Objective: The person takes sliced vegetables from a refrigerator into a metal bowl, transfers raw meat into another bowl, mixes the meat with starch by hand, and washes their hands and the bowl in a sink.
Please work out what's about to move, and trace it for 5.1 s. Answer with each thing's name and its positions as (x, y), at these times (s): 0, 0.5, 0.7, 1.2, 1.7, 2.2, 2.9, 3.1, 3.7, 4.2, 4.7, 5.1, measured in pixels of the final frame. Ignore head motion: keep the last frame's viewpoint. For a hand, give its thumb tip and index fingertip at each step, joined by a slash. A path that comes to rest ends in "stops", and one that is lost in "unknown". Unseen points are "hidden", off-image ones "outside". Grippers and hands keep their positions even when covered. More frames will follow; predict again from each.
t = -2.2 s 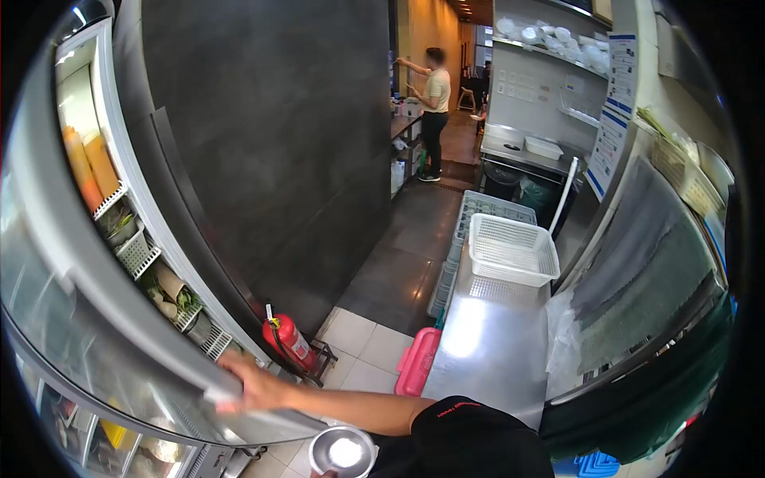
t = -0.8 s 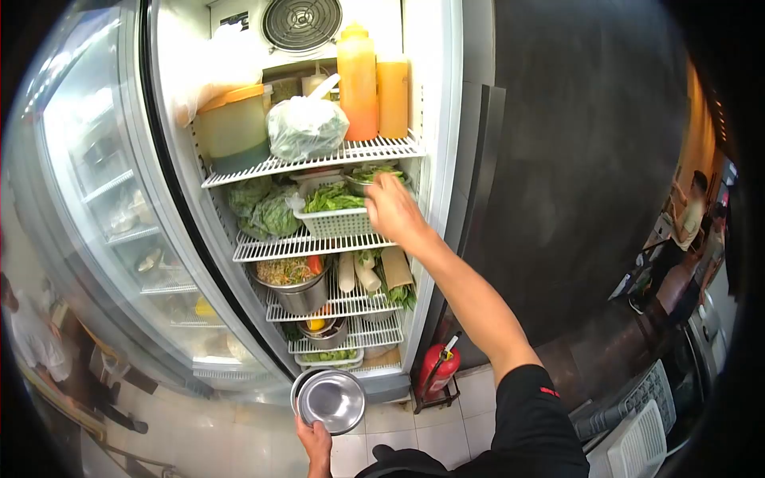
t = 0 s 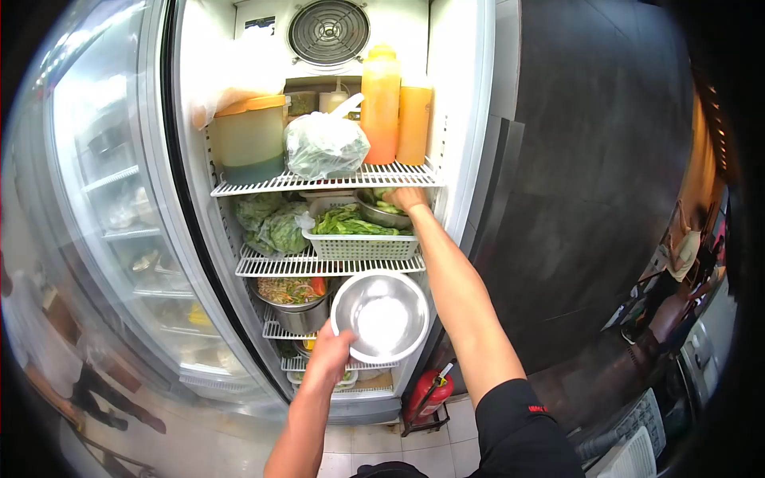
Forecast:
steel bowl for greens: (380, 315) (381, 296) (385, 290) (381, 290) (370, 323) (353, 334) (358, 355) (373, 330) (364, 334) (358, 334) (360, 337) (360, 341)
handful of sliced green vegetables: (385, 201) (390, 204) (394, 215) (378, 282) (368, 329) (354, 339) (358, 358) (373, 332) (365, 337) (356, 340) (361, 339) (361, 344)
left hand: (353, 334)/(353, 315) (354, 306)/(363, 303) (360, 304)/(367, 300) (366, 305)/(372, 295) (352, 340)/(355, 320) (337, 361)/(337, 341) (346, 375)/(346, 365) (361, 350)/(362, 339) (352, 355)/(350, 338) (349, 353)/(346, 337) (351, 359)/(347, 341) (350, 363)/(347, 346)
right hand: (384, 193)/(392, 170) (396, 168)/(395, 167) (397, 193)/(397, 190) (379, 293)/(390, 265) (366, 301)/(356, 283) (392, 207)/(387, 198) (384, 205)/(377, 205) (391, 224)/(382, 225) (395, 319)/(376, 304) (369, 334)/(350, 320) (374, 310)/(368, 302) (376, 292)/(380, 281)

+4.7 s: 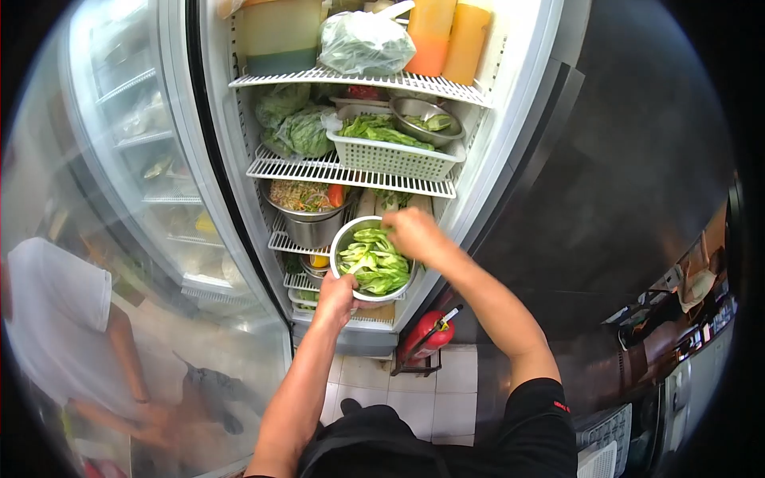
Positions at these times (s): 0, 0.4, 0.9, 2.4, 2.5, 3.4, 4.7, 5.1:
steel bowl for greens: (372, 258) (371, 263) (374, 243) (293, 449) outside hidden outside (314, 451)
steel mixing bowl: hidden hidden hidden hidden (300, 425) (364, 379) (334, 415) (345, 414)
handful of sliced green vegetables: (372, 261) (371, 267) (374, 245) (286, 461) outside hidden outside (315, 452)
left hand: (357, 281)/(356, 261) (356, 285)/(355, 267) (358, 265)/(355, 244) (268, 473)/(270, 461) outside unknown
right hand: (393, 230)/(387, 220) (399, 208)/(406, 196) (423, 138)/(427, 128) (303, 426)/(296, 423) (307, 426)/(298, 414) (360, 400)/(360, 389) (335, 421)/(339, 410) (360, 429)/(364, 414)

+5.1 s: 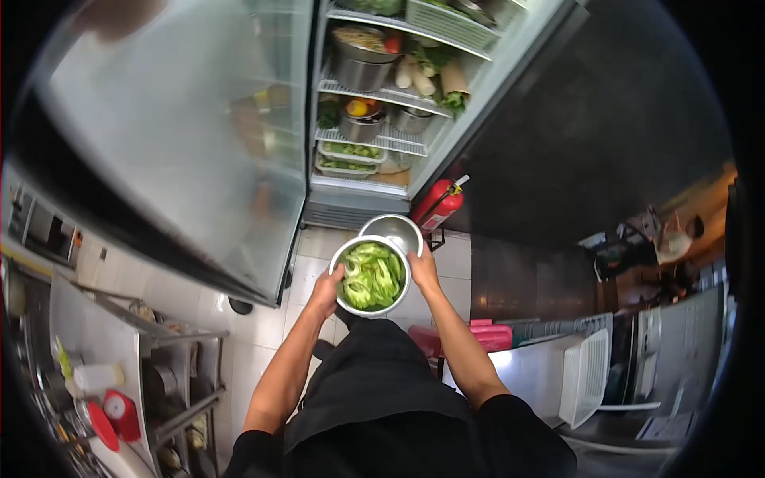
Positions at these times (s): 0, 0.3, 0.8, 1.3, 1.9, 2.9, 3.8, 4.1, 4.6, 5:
steel bowl for greens: (369, 276) (379, 222) (377, 176) (387, 171) (390, 188) (176, 316) (109, 392) (109, 381) (111, 273) (117, 248)
steel mixing bowl: (394, 237) hidden hidden hidden hidden (141, 294) (62, 323) (59, 325) (71, 189) (85, 191)
handful of sliced green vegetables: (371, 276) (379, 223) (374, 177) (388, 172) (390, 189) (176, 315) (108, 390) (109, 380) (111, 271) (117, 247)
left hand: (342, 262)/(352, 261) (352, 211)/(359, 215) (354, 166)/(359, 176) (361, 165)/(366, 168) (367, 184)/(370, 192) (155, 344)/(164, 330) (109, 417)/(111, 407) (107, 399)/(110, 390) (98, 298)/(108, 291) (115, 266)/(120, 264)
right hand: (411, 250)/(412, 237) (421, 213)/(423, 199) (393, 183)/(383, 174) (453, 71)/(447, 66) (436, 55)/(435, 55) (173, 271)/(172, 280) (79, 291)/(80, 293) (76, 289)/(77, 286) (99, 164)/(98, 171) (96, 180)/(96, 185)

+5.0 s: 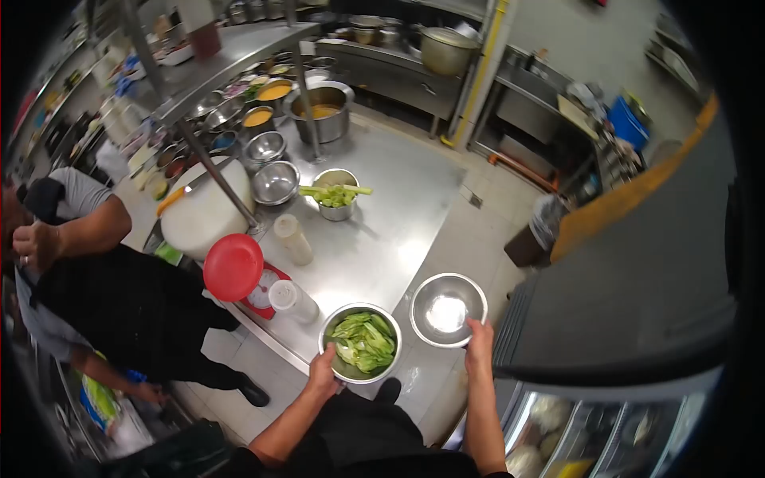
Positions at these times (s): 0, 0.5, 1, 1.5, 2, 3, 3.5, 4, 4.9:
steel bowl for greens: (360, 343) (360, 306) (368, 309) (418, 295) (444, 283) hidden hidden (430, 290) (432, 300)
steel mixing bowl: (448, 310) (367, 232) stops
small steel bowl: (264, 148) (264, 148) (264, 148) (260, 151) (420, 199) (457, 281) (441, 288) (421, 281) (423, 289)
handful of sliced green vegetables: (362, 342) (362, 306) (369, 308) (418, 293) (444, 283) hidden hidden hidden hidden
left hand: (331, 341)/(342, 338) (334, 313)/(343, 307) (357, 330)/(353, 328) (430, 315)/(423, 314) (457, 299)/(447, 305) (467, 289)/(462, 291) (450, 295)/(446, 297) (425, 292)/(421, 294) (430, 300)/(425, 302)
right hand: (469, 318)/(469, 306) (409, 216)/(416, 207) (288, 150)/(283, 148) (268, 153)/(263, 151) (424, 197)/(428, 200) (386, 276)/(384, 271) (373, 266)/(369, 258) (402, 276)/(396, 273) (406, 274)/(400, 274)

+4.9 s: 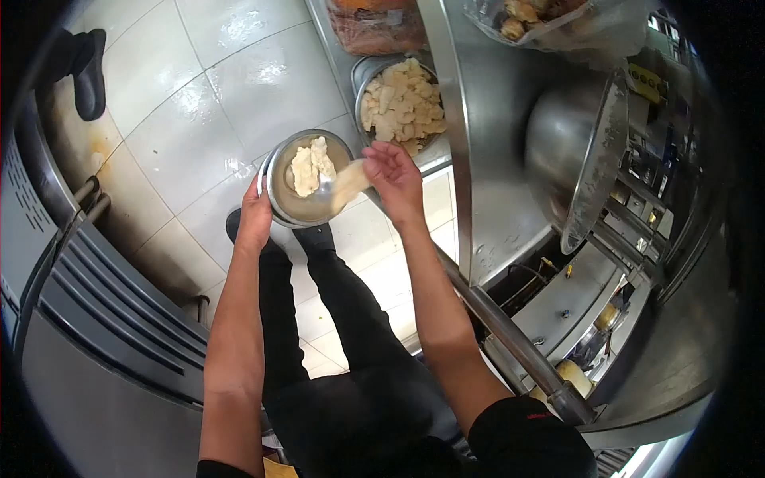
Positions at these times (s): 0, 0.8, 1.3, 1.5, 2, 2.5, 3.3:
small steel bowl: (311, 178) (310, 181) (312, 178) (311, 177) (306, 185) (299, 202) hidden
pale meat slices: (311, 167) (313, 173) (311, 174) (311, 172) (305, 179) (296, 193) (678, 419)
left hand: (270, 178)/(273, 164) (270, 179)/(275, 167) (276, 179)/(280, 163) (275, 178)/(279, 162) (270, 186)/(273, 169) (259, 207)/(261, 188) unknown
right hand: (381, 158)/(391, 144) (414, 159)/(416, 153) (378, 153)/(389, 140) (386, 153)/(397, 143) (418, 124)/(442, 130) (435, 151)/(435, 153) (670, 412)/(670, 384)

